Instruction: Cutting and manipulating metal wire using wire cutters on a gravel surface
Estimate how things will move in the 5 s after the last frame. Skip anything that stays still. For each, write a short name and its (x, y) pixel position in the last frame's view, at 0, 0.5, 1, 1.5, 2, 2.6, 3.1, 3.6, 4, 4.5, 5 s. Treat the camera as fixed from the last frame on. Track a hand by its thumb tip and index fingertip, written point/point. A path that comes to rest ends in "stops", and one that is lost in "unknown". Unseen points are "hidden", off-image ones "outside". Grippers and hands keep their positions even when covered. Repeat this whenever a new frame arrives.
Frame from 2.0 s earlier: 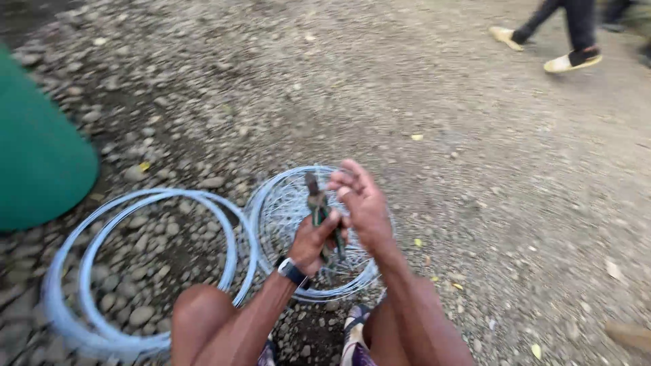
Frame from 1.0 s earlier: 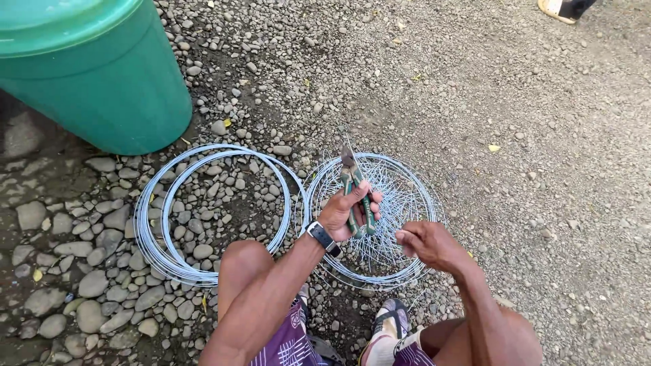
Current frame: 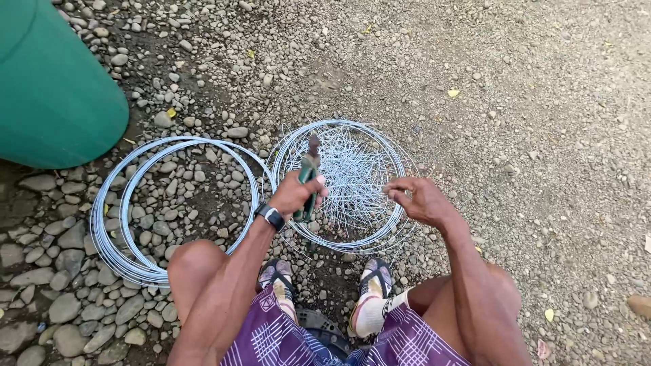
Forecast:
green-handled wire cutters: (309, 175) (333, 196) (345, 194) (346, 193) (337, 196) (346, 206) (338, 215) (288, 212) (269, 194) (283, 180) (264, 168)
long thin metal wire strands: (397, 188) (375, 172) (373, 174) (369, 177) (364, 190) (384, 204) (396, 163) (404, 143) (408, 131) (402, 148) (335, 180)
left hand: (324, 178)/(322, 188) (333, 215)/(326, 212) (347, 212)/(339, 212) (348, 210)/(339, 213) (344, 212)/(335, 212) (348, 227)/(338, 225) (330, 231)/(325, 227) (299, 220)/(292, 223) (278, 185)/(282, 190) (283, 162)/(290, 172) (263, 147)/(269, 156)
right hand: (386, 195)/(383, 192) (369, 174)/(373, 162) (367, 176)/(370, 160) (363, 181)/(366, 163) (363, 191)/(360, 197) (372, 203)/(371, 215) (397, 164)/(396, 168) (408, 142)/(406, 144) (415, 148)/(413, 150) (408, 153)/(407, 151) (369, 191)/(386, 162)

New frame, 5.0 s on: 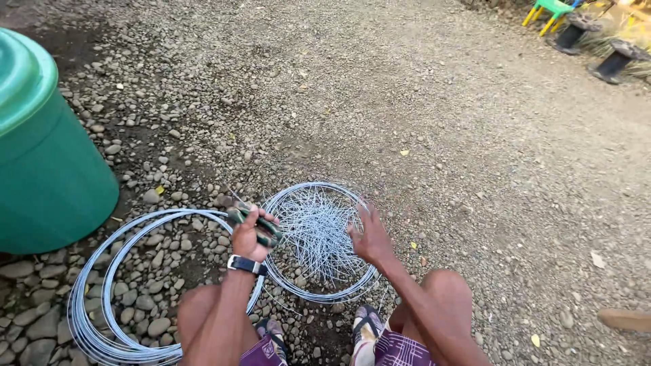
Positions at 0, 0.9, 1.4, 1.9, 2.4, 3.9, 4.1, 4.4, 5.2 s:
green-handled wire cutters: (254, 223) (210, 239) (194, 242) (198, 242) (259, 237) (264, 222) (272, 220) (276, 224) (277, 244)
long thin metal wire strands: (315, 226) (319, 251) (352, 234) (361, 272) (335, 306) (277, 195) (278, 192) (309, 228) (334, 260)
left hand: (253, 205)/(258, 212) (199, 220)/(207, 215) (186, 228)/(191, 222) (208, 231)/(209, 231) (275, 235)/(275, 237) (282, 219)/(281, 216) (287, 213)/(285, 213) (285, 211)/(284, 213) (283, 230)/(287, 236)
right hand: (345, 231)/(355, 206) (418, 259)/(398, 255) (489, 213)/(478, 214) (427, 218)/(432, 203) (375, 248)/(382, 236) unknown

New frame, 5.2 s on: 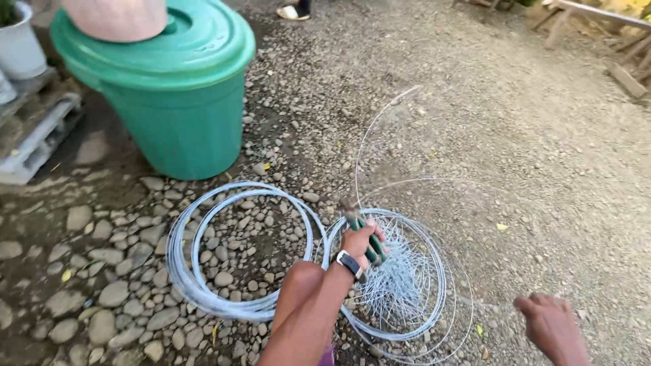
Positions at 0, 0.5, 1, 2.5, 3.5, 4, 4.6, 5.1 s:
green-handled wire cutters: (364, 235) (379, 243) (366, 216) (360, 220) (378, 232) (375, 234) (391, 281) (370, 247)
long thin metal wire strands: (407, 274) (389, 248) (387, 224) (396, 246) (401, 256) (405, 272) (480, 279) (454, 275)
left hand: (374, 225)/(377, 232) (392, 242)/(390, 241) (379, 206)/(382, 208) (371, 211)/(368, 207) (390, 226)/(397, 231) (388, 231)/(387, 236) (396, 295)/(386, 300) (371, 266)/(368, 269)
right hand: (525, 310)/(515, 310) (396, 283)/(400, 256) (446, 307)/(444, 295) (422, 279)/(414, 267) (417, 285)/(412, 271) (422, 288)/(417, 282) (427, 288)/(452, 269) (441, 270)/(441, 270)

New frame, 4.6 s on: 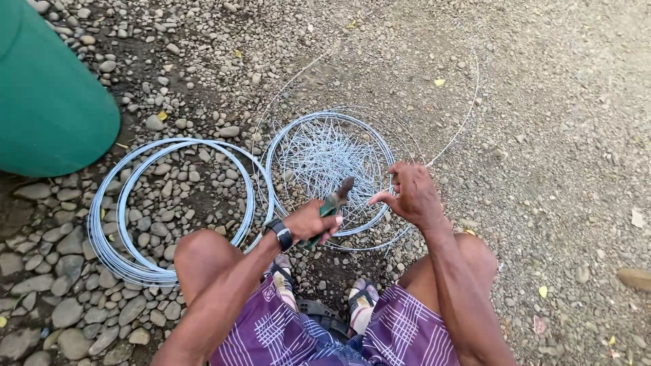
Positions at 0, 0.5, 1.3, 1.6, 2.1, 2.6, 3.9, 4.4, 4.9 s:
green-handled wire cutters: (333, 205) (308, 173) (342, 190) (338, 186) (342, 184) (348, 193) (345, 186) (337, 197) (303, 178)
long thin metal wire strands: (419, 171) (396, 174) (366, 174) (357, 169) (360, 168) (369, 178) (380, 177) (357, 182) (345, 218)
left hand: (341, 218)/(333, 227) (316, 192)/(315, 195) (341, 214)/(338, 212) (340, 208)/(334, 209) (339, 209)/(335, 209) (351, 211)/(340, 220) (341, 200)/(339, 202) (355, 195)/(353, 202) (317, 173)/(319, 179)
right hand: (369, 200)/(389, 170) (382, 173)/(382, 173) (361, 174)/(359, 172) (355, 172)/(355, 170) (359, 175)/(358, 174) (364, 185)/(366, 184) (380, 180)/(371, 171) (355, 182)/(349, 172) (356, 224)/(360, 234)

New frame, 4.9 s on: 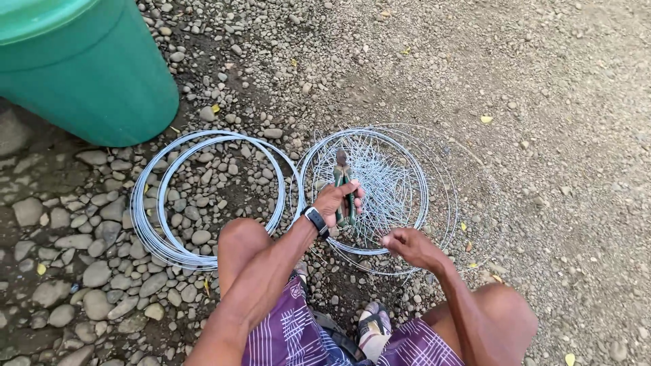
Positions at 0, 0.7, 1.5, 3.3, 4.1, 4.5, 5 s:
green-handled wire cutters: (343, 185) (361, 216) (377, 214) (375, 220) (383, 218) (370, 209) (353, 193)
long thin metal wire strands: (376, 232) (452, 203) (408, 205) (409, 230) (402, 193) (396, 185) (390, 239)
left hand: (358, 183)/(358, 189) (369, 228)/(361, 235) (372, 232)/(366, 236) (362, 237)/(356, 232) (397, 230)/(394, 229) (386, 213)/(384, 217) (365, 189)/(366, 194)
right hand: (386, 239)/(388, 250) (405, 220)/(421, 212) (400, 205)/(398, 202) (409, 224)/(407, 228) (406, 193)/(403, 184) (399, 181)/(394, 175) (398, 244)/(403, 257)

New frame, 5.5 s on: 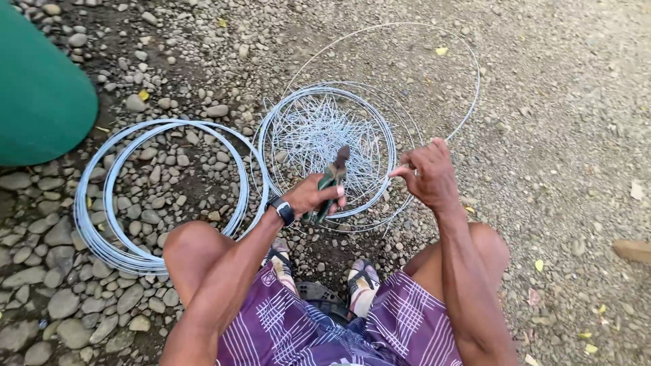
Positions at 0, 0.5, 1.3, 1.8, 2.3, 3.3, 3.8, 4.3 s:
green-handled wire cutters: (331, 181) (295, 142) (341, 166) (341, 164) (342, 173) (347, 186) (294, 164) (298, 168)
long thin metal wire strands: (432, 150) (401, 158) (370, 147) (368, 150) (367, 155) (354, 157) (332, 181) (404, 149)
left hand: (347, 190)/(341, 196) (310, 150)/(311, 153) (342, 184)/(333, 188) (344, 181)/(332, 185) (350, 191)/(343, 197) (362, 189)/(360, 189) (309, 160)/(312, 166) (312, 170)/(312, 177)
right hand: (387, 176)/(403, 162) (389, 162)/(388, 160) (365, 149)/(360, 144) (363, 153)/(357, 151) (366, 158)/(360, 159) (356, 142)/(347, 139) (338, 175)/(336, 176) (359, 180)/(375, 169)

